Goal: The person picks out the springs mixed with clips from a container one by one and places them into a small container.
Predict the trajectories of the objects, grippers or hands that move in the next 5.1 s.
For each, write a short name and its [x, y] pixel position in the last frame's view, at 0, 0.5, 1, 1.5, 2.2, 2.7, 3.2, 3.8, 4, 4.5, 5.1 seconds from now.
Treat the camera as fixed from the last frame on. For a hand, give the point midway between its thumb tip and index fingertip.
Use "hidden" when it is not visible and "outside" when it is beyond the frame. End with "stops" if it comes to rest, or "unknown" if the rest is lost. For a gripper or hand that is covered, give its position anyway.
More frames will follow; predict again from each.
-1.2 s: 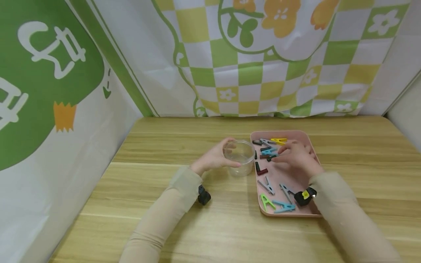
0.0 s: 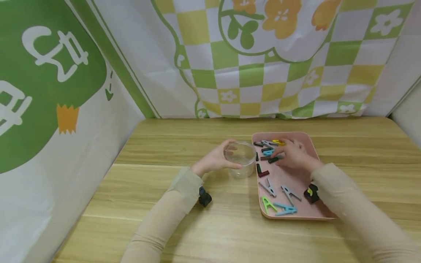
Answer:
dark green spring: [274, 160] [274, 160] [275, 160] [274, 158] [275, 153] [276, 148] [275, 145] [267, 145] [263, 146] [256, 148] [250, 149]
right hand: [267, 160] [268, 160] [268, 161] [267, 159] [269, 154] [270, 149] [268, 145] [261, 145] [258, 146] [251, 148] [245, 149]

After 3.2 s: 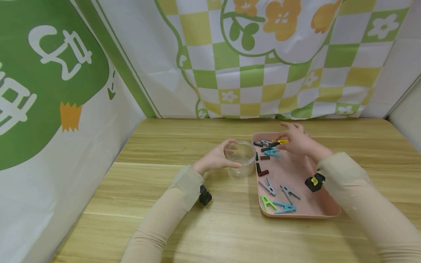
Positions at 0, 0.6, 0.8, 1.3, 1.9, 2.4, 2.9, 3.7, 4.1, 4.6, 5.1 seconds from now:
dark green spring: [274, 145] [267, 145] [263, 145] [256, 147] [250, 148] [246, 149] [245, 149] [244, 151] [245, 154] [246, 158] [246, 158]
right hand: [268, 145] [261, 145] [258, 145] [251, 147] [246, 149] [241, 149] [240, 149] stops

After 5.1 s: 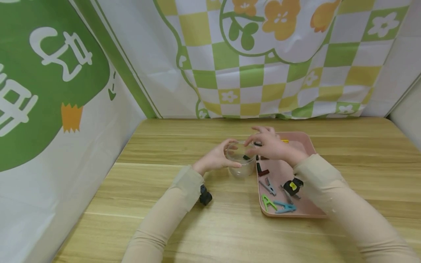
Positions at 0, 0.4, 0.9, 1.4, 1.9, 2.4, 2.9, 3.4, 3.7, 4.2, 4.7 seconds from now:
right hand: [239, 149] [245, 145] [253, 143] [259, 144] [261, 149] [261, 154] [259, 155] stops

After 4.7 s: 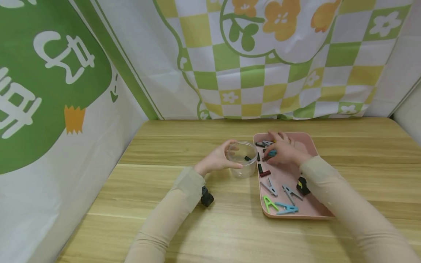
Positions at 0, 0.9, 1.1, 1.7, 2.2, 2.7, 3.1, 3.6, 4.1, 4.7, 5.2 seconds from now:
brown spring: [266, 159] [266, 158] [266, 158] [267, 156] [267, 155] [268, 153] [270, 151] [271, 151] [269, 150] [268, 148] [265, 145]
right hand: [260, 159] [260, 159] [260, 159] [260, 158] [261, 157] [261, 155] [263, 154] [262, 153] [262, 151] [263, 148] [258, 147]

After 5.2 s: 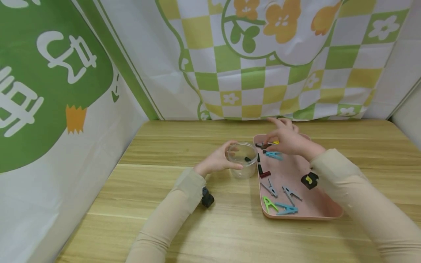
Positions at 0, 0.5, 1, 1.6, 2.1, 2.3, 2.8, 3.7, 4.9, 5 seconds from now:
brown spring: [265, 146] [257, 146] [252, 147] [248, 150] [247, 150] hidden hidden [249, 173] stops
right hand: [259, 148] [250, 147] [246, 149] [242, 151] [240, 152] [239, 151] [240, 150] [249, 150] [259, 160] [259, 161]

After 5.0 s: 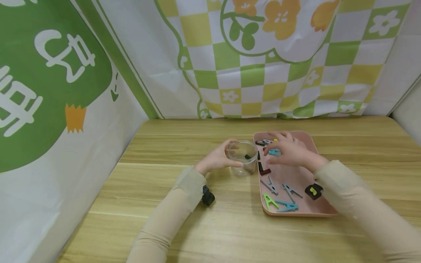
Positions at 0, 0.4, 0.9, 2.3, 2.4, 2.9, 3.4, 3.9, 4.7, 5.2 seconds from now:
right hand: [259, 159] [260, 162] [262, 167] [262, 172] [261, 171] [262, 171] [263, 171] [264, 170] [264, 167] [264, 164]

